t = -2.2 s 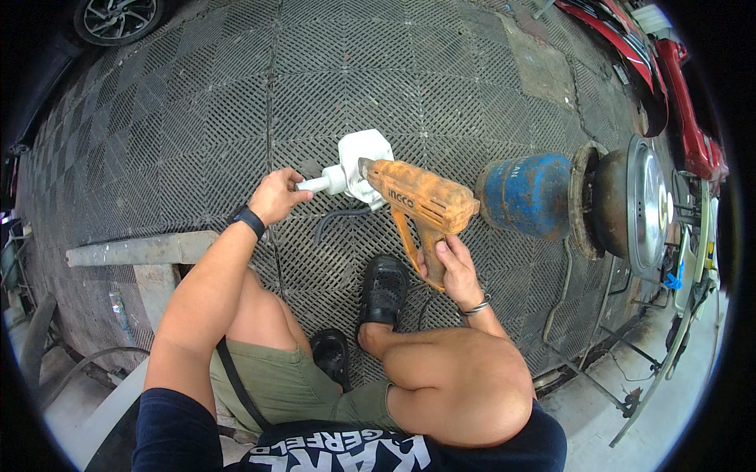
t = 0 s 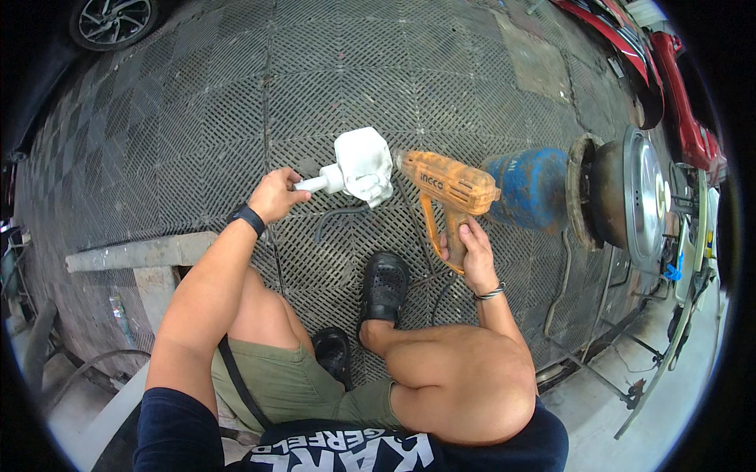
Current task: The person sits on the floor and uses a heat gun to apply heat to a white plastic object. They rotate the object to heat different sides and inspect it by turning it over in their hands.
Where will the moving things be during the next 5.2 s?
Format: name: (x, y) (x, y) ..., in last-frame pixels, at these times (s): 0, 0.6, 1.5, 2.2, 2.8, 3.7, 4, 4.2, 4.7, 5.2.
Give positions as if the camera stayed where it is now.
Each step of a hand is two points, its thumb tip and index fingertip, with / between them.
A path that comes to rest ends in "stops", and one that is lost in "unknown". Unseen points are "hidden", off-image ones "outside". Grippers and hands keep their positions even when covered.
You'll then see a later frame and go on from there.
orange heat gun: (449, 185) (454, 200) (429, 224) (428, 220) (451, 189) (419, 183) (435, 166) (443, 168) (444, 200) (425, 221)
right hand: (463, 222)/(449, 215) (468, 236)/(452, 228) (446, 260)/(430, 254) (446, 255)/(430, 249) (464, 226)/(451, 215) (438, 222)/(422, 216) (451, 207)/(435, 200) (459, 206)/(444, 197) (459, 236)/(445, 225) (444, 256)/(428, 249)

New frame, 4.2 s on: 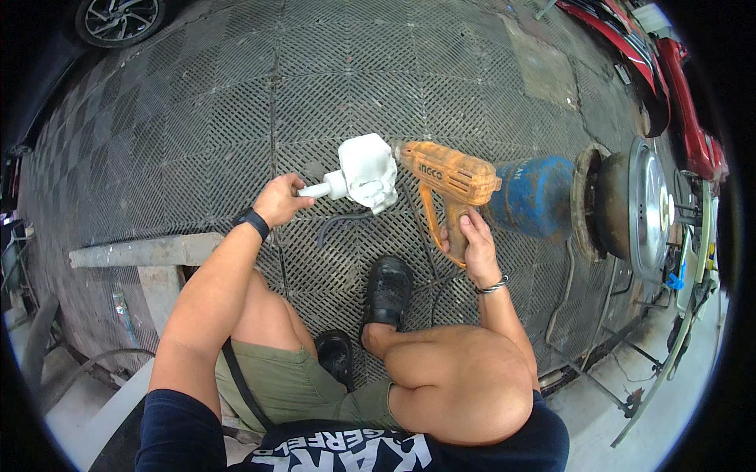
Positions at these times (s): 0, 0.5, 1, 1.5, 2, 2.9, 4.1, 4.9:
orange heat gun: (449, 175) (449, 206) (430, 227) (415, 215) (432, 225) (455, 205) (430, 179) (445, 212)
right hand: (463, 214)/(449, 204) (463, 243)/(450, 231) (447, 263)/(432, 255) (431, 256)/(415, 247) (450, 262)/(435, 254) (468, 241)/(454, 234) (445, 220)/(429, 212) (458, 248)/(444, 238)

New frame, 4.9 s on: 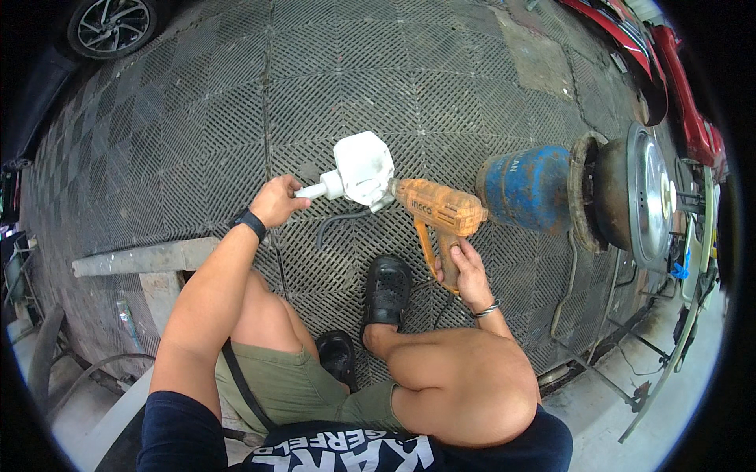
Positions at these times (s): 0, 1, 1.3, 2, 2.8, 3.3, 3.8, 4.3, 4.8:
orange heat gun: (441, 208) (432, 219) (449, 198) (445, 183) (421, 220) (412, 190) (440, 176) (451, 184) (443, 216)
right hand: (454, 244)/(441, 235) (449, 256)/(434, 250) (462, 234)/(450, 222) (460, 221)/(447, 210) (441, 258)/(427, 254) (432, 231)/(415, 223) (455, 216)/(442, 204) (463, 221)/(452, 209) (461, 251)/(447, 243)

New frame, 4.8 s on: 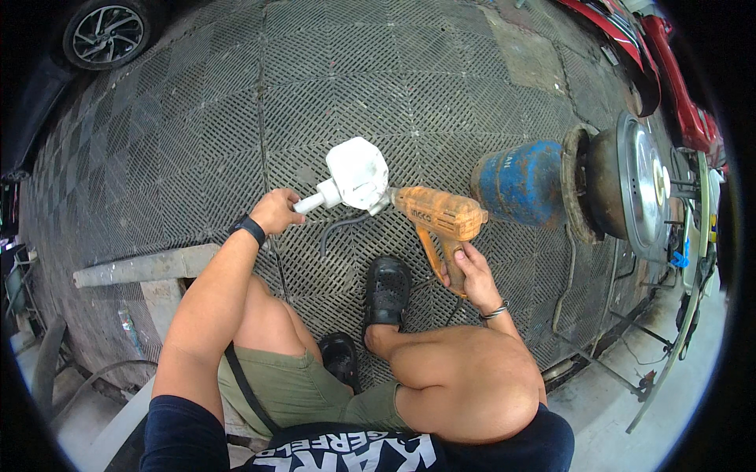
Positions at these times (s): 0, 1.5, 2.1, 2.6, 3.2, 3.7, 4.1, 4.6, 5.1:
orange heat gun: (439, 215) (431, 215) (432, 214) (429, 210) (431, 188) (429, 179) (422, 221) (500, 313) (509, 308)
white plastic reservoir with hose: (356, 173) (355, 174) (356, 173) (342, 184) (304, 217) (310, 213) (310, 215) (309, 191) (326, 216)
left hand: (300, 221)/(294, 202) (300, 222)/(294, 203) (312, 216)/(301, 203) (301, 213)/(292, 207) (284, 233)/(264, 233) (300, 232)/(278, 235) (302, 231)/(280, 234) (306, 242)/(305, 251) (313, 226)/(285, 206)
right hand: (458, 248)/(444, 241) (454, 250)/(439, 243) (452, 249)/(438, 242) (451, 245)/(434, 242) (436, 238)/(428, 224) (430, 230)/(441, 207) (430, 273)/(442, 252) (485, 338)/(501, 332) (447, 283)/(460, 271)

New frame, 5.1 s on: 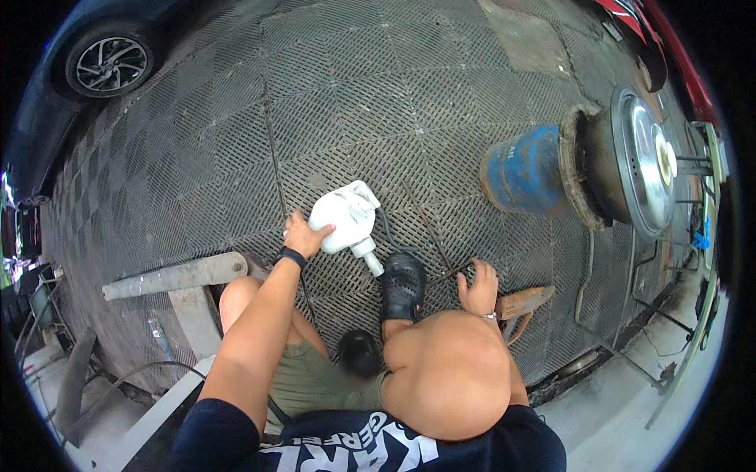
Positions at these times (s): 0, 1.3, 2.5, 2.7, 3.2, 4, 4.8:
white plastic reservoir with hose: (345, 219) (339, 191) (348, 206) (350, 225) (355, 233) (362, 246) (392, 195)
thin metal rod: (449, 274) (438, 258) (414, 245) (415, 261) (423, 263) (425, 285) (445, 262)
left hand: (333, 229)/(306, 212) (315, 195)/(316, 195) (331, 174)/(334, 182) (344, 193)/(333, 201) (347, 199)/(349, 213) (339, 231)/(337, 226) (427, 231)/(424, 206)
right hand: (465, 280)/(477, 268) (471, 283)/(468, 273) (414, 250)/(418, 252) (404, 259)/(415, 266) (402, 265)/(421, 268) (414, 285)/(425, 289) (443, 255)/(440, 264)

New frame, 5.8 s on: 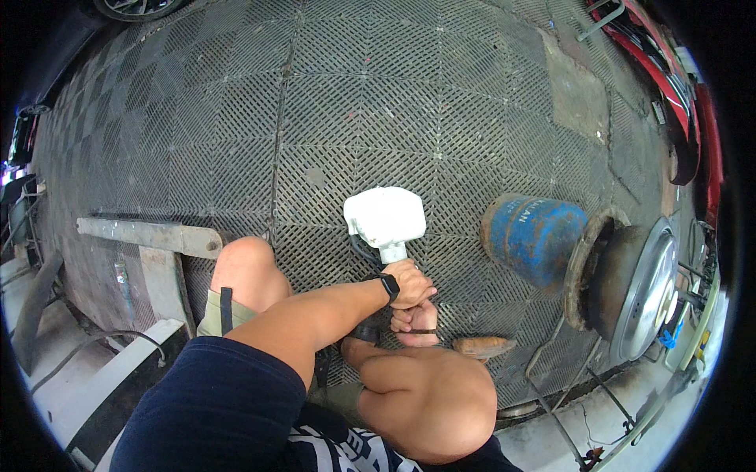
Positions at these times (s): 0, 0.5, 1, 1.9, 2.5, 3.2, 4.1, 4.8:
white plastic reservoir with hose: (385, 219) (383, 217) (376, 218) (368, 224) (362, 225) (361, 231) stops
left hand: (432, 291)/(416, 290) (430, 294)/(415, 292) (433, 293)/(421, 282) (440, 278)/(429, 274) (406, 275)/(411, 268) (402, 284)/(405, 268) (411, 287)/(405, 268) (413, 285)/(408, 268)
right hand: (419, 290)/(405, 304) (419, 294)/(399, 305) (414, 303)/(413, 307) (421, 294)/(418, 294) (419, 280)/(417, 278) (417, 282)/(429, 290) (427, 283)/(445, 296) (424, 281)/(442, 293)

